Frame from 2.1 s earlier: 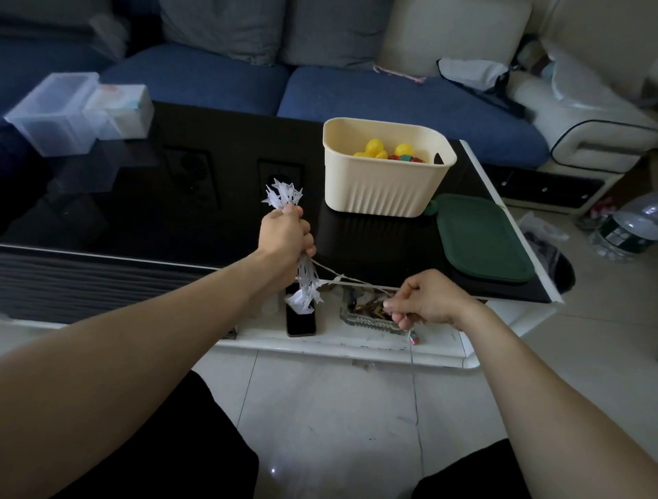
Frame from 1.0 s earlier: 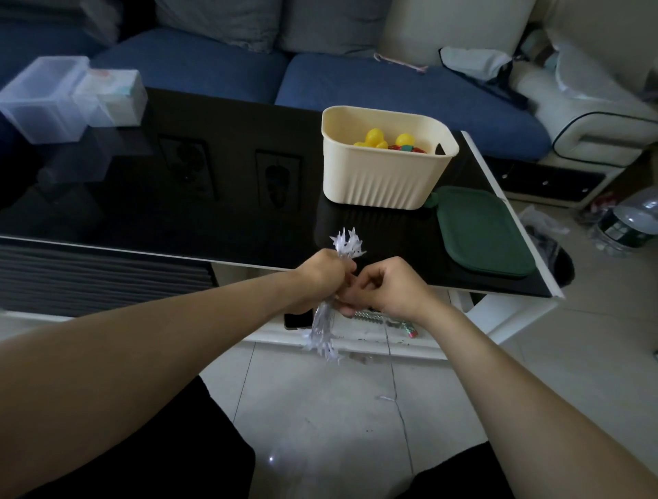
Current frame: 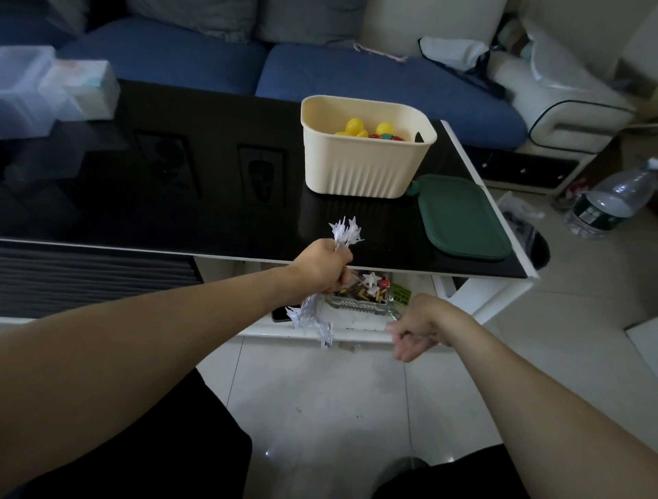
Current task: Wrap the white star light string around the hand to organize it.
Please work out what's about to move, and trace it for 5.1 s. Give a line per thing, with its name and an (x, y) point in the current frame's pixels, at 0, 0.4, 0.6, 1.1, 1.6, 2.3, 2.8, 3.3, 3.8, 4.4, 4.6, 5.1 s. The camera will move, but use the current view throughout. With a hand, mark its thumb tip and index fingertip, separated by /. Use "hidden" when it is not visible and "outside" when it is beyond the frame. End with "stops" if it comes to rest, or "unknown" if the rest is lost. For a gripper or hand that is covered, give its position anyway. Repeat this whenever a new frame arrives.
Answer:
white star light string: (327, 276) (319, 263) (326, 262) (324, 260) (319, 254) (325, 263) (316, 257) (302, 229) (288, 226) (286, 229) (293, 235) (301, 244)
left hand: (345, 254)/(346, 262) (340, 241)/(339, 249) (348, 241)/(349, 253) (341, 227)/(341, 239) (335, 222)/(338, 235) (345, 238)/(349, 251) (334, 224)/(333, 244) (300, 191)/(311, 201) (279, 183)/(288, 194) (282, 187)/(292, 200) (291, 192)/(297, 206) (308, 203)/(315, 220)
right hand: (387, 328)/(396, 341) (398, 259)/(395, 270) (407, 237)/(399, 242) (381, 222)/(384, 253) (357, 227)/(360, 273) (358, 234)/(351, 230) (341, 259)/(339, 215) (351, 254)/(353, 258) (349, 308)/(346, 295) (370, 253)/(370, 275) (377, 238)/(370, 260) (367, 293)/(375, 303)

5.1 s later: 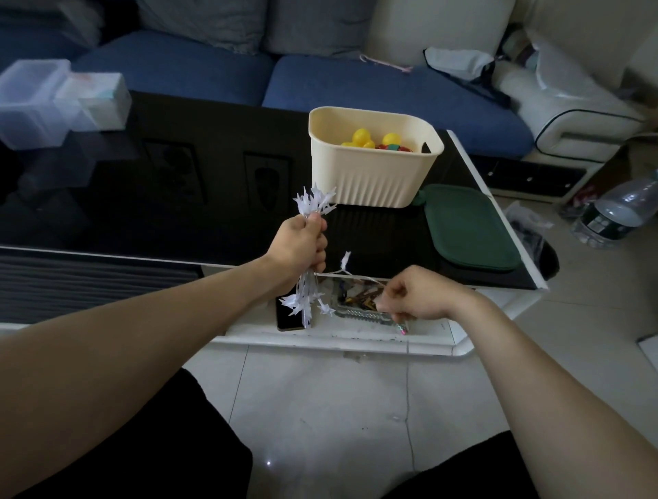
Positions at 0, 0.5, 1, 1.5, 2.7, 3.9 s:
white star light string: (308, 254) (361, 267) (449, 287) (468, 387) (496, 419) (489, 404)
left hand: (315, 214)/(322, 231) (375, 231)/(380, 240) (468, 256)/(478, 264) (479, 365)/(486, 375) (515, 393)/(527, 412) (503, 380)/(518, 391)
right hand: (374, 304)/(382, 314) (450, 310)/(461, 332) (519, 374)/(529, 399) outside (534, 395)/(534, 417) (533, 492)/(538, 482)

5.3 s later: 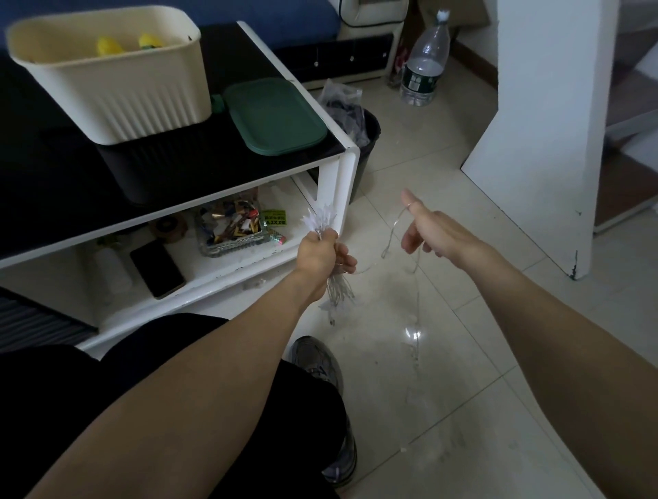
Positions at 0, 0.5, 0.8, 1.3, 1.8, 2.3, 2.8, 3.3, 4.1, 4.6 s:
white star light string: (329, 259) (307, 237) (265, 185) (145, 169) (131, 206) (179, 210) (193, 216) (174, 201) (205, 190) (232, 199)
left hand: (329, 233)/(337, 237) (304, 213)/(308, 213) (252, 154)/(263, 152) (136, 126)/(152, 139) (124, 162)/(137, 178) (178, 172)/(194, 194) (195, 174)/(205, 202) (172, 162)/(181, 176) (199, 155)/(210, 166) (221, 166)/(239, 178)
right hand: (405, 193)/(404, 250) (381, 247)/(364, 221) (366, 186)/(344, 172) (238, 150)/(229, 119) (163, 181)/(166, 186) (194, 178)/(178, 168) (196, 168)/(209, 185) (206, 205)/(201, 180) (324, 256)/(334, 260) (371, 221)/(374, 234)

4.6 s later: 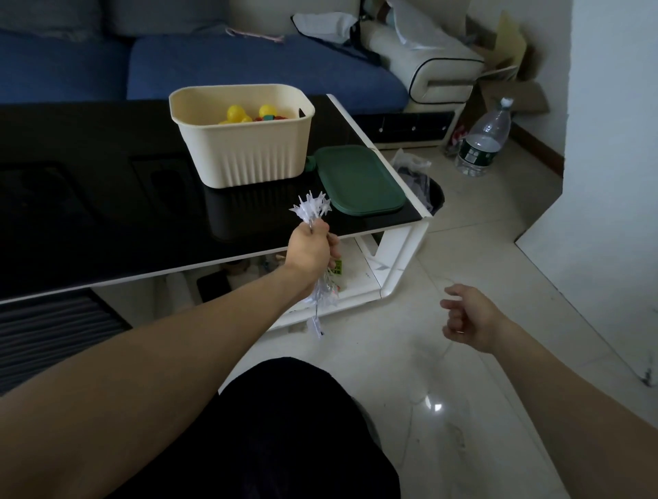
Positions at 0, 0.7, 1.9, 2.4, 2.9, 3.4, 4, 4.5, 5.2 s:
white star light string: (317, 252) (314, 243) (248, 254) (253, 252) (233, 245) (219, 229) (211, 234) (215, 237) (263, 273)
left hand: (317, 223)/(330, 235) (322, 215)/(327, 219) (260, 227)/(268, 228) (256, 214)/(278, 229) (223, 207)/(238, 220) (200, 189)/(212, 202) (194, 202)/(200, 210) (217, 209)/(220, 208) (276, 246)/(286, 263)
right hand: (444, 292)/(446, 305) (413, 201)/(406, 205) (255, 220)/(263, 222) (261, 222)/(262, 223) (235, 238)/(248, 208) (263, 268)/(277, 276) (302, 263)/(307, 270) (300, 233)/(291, 244) (272, 285)/(294, 257)

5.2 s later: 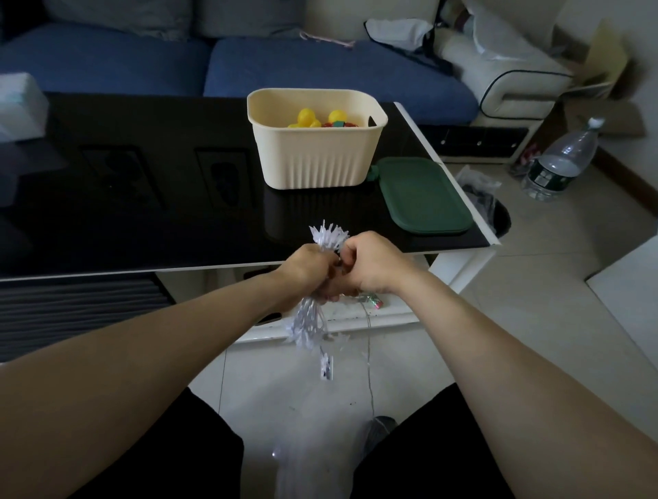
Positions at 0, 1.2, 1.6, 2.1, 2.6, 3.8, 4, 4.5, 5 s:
white star light string: (317, 283) (310, 267) (315, 267) (301, 263) (275, 233) (270, 238) (265, 237) (302, 253) (303, 278)
left hand: (332, 256)/(340, 275) (327, 238)/(339, 254) (329, 240)/(342, 253) (306, 228)/(324, 243) (270, 197)/(277, 203) (259, 193)/(269, 206) (266, 196)/(275, 207) (312, 219)/(316, 229) (329, 248)/(324, 262)
right hand: (324, 296)/(351, 272) (336, 248)/(330, 245) (329, 239)/(334, 234) (318, 233)/(306, 219) (320, 264)/(322, 269) (375, 232)/(382, 230) (351, 256)/(356, 253) (332, 253)/(325, 256) (321, 279)/(335, 253)

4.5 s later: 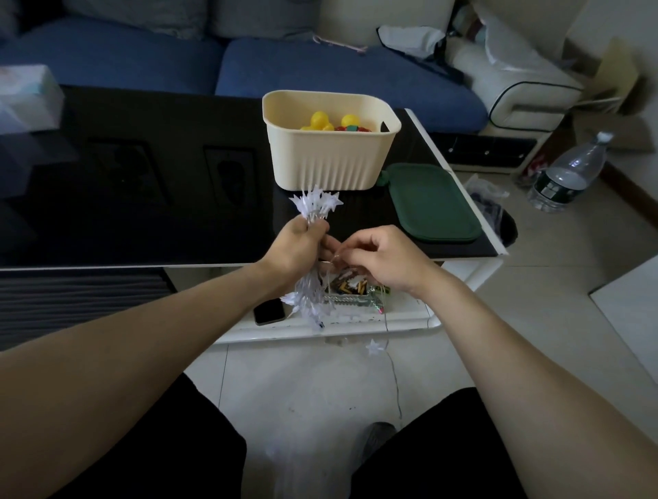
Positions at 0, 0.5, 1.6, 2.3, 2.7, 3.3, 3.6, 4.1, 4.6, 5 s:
white star light string: (311, 255) (312, 280) (306, 265) (306, 258) (298, 238) (268, 230) (286, 240) (315, 279) (302, 257) (310, 263)
left hand: (323, 221)/(326, 232) (338, 251)/(334, 265) (313, 230)/(322, 236) (301, 217)/(311, 224) (283, 200)/(295, 204) (253, 198)/(263, 200) (289, 202)/(296, 208) (328, 233)/(339, 251) (310, 214)/(318, 230) (327, 225)/(336, 247)
right hand: (343, 256)/(335, 259) (331, 282)/(345, 256) (326, 227)/(328, 217) (313, 233)/(325, 228) (335, 273)/(339, 263) (356, 245)/(363, 259) (335, 264)/(331, 265) (329, 280)/(353, 268) (319, 272)/(326, 286) (344, 233)/(333, 241)

